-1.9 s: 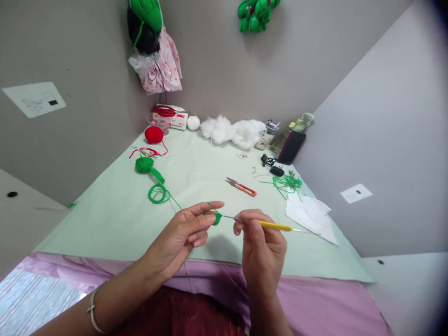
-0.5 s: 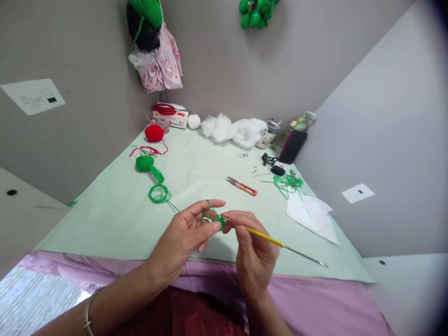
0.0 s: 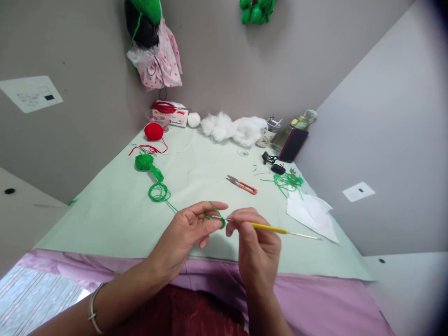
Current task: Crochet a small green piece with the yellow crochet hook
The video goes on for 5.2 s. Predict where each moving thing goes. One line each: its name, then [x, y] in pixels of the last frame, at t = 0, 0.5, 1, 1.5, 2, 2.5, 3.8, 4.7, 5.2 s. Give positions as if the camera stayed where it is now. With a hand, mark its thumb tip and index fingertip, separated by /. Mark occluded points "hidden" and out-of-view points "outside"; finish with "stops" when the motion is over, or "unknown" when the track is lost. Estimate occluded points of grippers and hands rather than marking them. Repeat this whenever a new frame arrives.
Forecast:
yellow crochet hook: [266, 228] [264, 218] [257, 262] [229, 269] [253, 249] [260, 230] [258, 223] [264, 221] [265, 246]
left hand: [226, 217]/[227, 206] [224, 218]/[225, 207] [222, 217]/[221, 201] [224, 217]/[222, 201] [230, 219]/[223, 200] [226, 223]/[226, 209] [225, 221]/[218, 198] [214, 214]/[217, 204] [216, 215]/[216, 204]
right hand: [243, 219]/[233, 219] [250, 216]/[237, 218] [234, 237]/[223, 230] [225, 237]/[213, 226] [229, 231]/[220, 222] [237, 221]/[228, 221] [237, 216]/[229, 216] [247, 218]/[232, 219] [236, 230]/[224, 229]

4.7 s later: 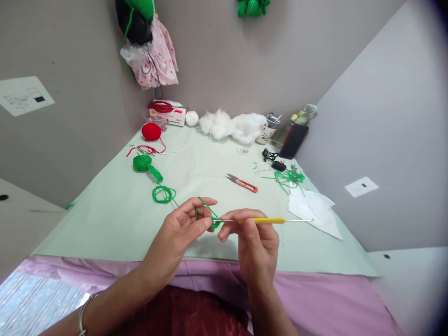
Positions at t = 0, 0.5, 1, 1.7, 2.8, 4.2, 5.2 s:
yellow crochet hook: [265, 220] [266, 246] [269, 235] [269, 224] [264, 260] [262, 235] [262, 222]
left hand: [213, 214]/[216, 204] [216, 215]/[216, 204] [216, 213]/[219, 200] [221, 216]/[223, 205] [219, 221]/[220, 205] [221, 229]/[223, 205] [220, 221]/[221, 204]
right hand: [247, 218]/[232, 219] [237, 231]/[224, 230] [238, 226]/[229, 220] [243, 219]/[235, 218] [238, 239]/[225, 235] [238, 227]/[229, 227] [244, 218]/[234, 220]

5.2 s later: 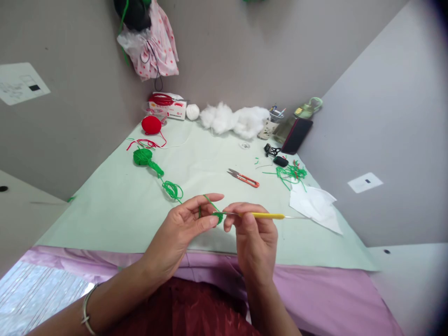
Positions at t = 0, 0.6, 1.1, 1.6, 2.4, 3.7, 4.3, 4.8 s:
yellow crochet hook: [264, 216] [264, 255] [260, 253] [268, 223] [257, 210] [251, 225] [253, 218] [251, 206]
left hand: [222, 214]/[223, 197] [219, 214]/[220, 200] [221, 215]/[219, 197] [221, 218]/[223, 197] [226, 223]/[230, 203] [221, 212]/[219, 190] [220, 206]/[217, 187] [225, 204]/[222, 201]
right hand: [245, 212]/[236, 213] [236, 235]/[225, 228] [228, 229]/[217, 223] [244, 218]/[234, 217] [248, 210]/[238, 215] [226, 213]/[221, 214] [231, 212]/[221, 209] [229, 200]/[222, 202]

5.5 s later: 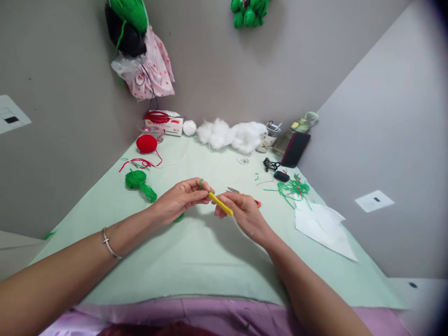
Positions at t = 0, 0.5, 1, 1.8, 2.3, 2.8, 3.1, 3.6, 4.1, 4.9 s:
yellow crochet hook: [221, 204] [206, 210] stops
left hand: [213, 193]/[208, 193] [212, 197]/[210, 196] [213, 202]/[216, 194] [213, 204]/[214, 195] [206, 215]/[212, 208] [211, 198]/[210, 188] [211, 200]/[211, 189] stops
right hand: [219, 196]/[217, 212] [215, 201]/[216, 209] [211, 197]/[215, 206] [211, 189]/[215, 202] [209, 205]/[212, 213] [219, 184]/[220, 195] [219, 185]/[220, 194] [217, 186]/[218, 195] [211, 188]/[216, 199] [215, 185]/[218, 196]

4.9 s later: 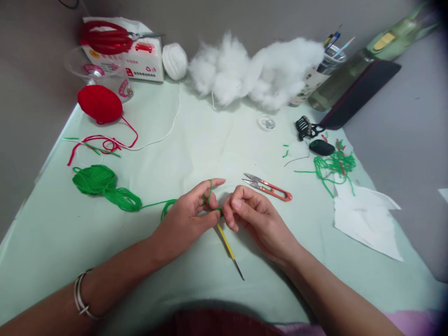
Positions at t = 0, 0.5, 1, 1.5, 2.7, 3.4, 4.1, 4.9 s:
small green crochet piece: [219, 212] [215, 221] [221, 215] [223, 217] [229, 218] [227, 219] [223, 215] [222, 211]
left hand: [223, 214]/[225, 184] [219, 223]/[231, 202] [222, 210]/[227, 205] [223, 204]/[228, 191] [220, 214]/[226, 216] [223, 211]/[227, 198] [221, 210]/[221, 185] [223, 210]/[220, 187]
right hand: [231, 198]/[237, 215] [225, 209]/[236, 226] [235, 193]/[232, 204] [225, 213]/[221, 221] [230, 211]/[225, 215] [227, 211]/[228, 215] [222, 217]/[224, 216] [224, 216]/[223, 218]

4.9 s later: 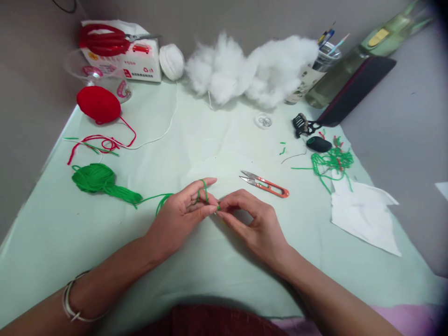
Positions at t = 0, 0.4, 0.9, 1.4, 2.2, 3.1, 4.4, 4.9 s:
small green crochet piece: [218, 207] [215, 211] [217, 213] [216, 210] [213, 211] [211, 213] [200, 205] [198, 208]
left hand: [219, 205]/[217, 183] [217, 207]/[215, 198] [213, 208]/[214, 202] [212, 208]/[213, 192] [208, 209]/[212, 197] [207, 212]/[210, 210] [199, 209]/[202, 219] [195, 212]/[199, 221]
right hand: [219, 212]/[219, 213] [217, 212]/[216, 214] [221, 211]/[219, 218] [221, 210]/[221, 216] [221, 212]/[219, 219] [219, 211]/[216, 219] [224, 207]/[220, 216] [225, 204]/[223, 213]

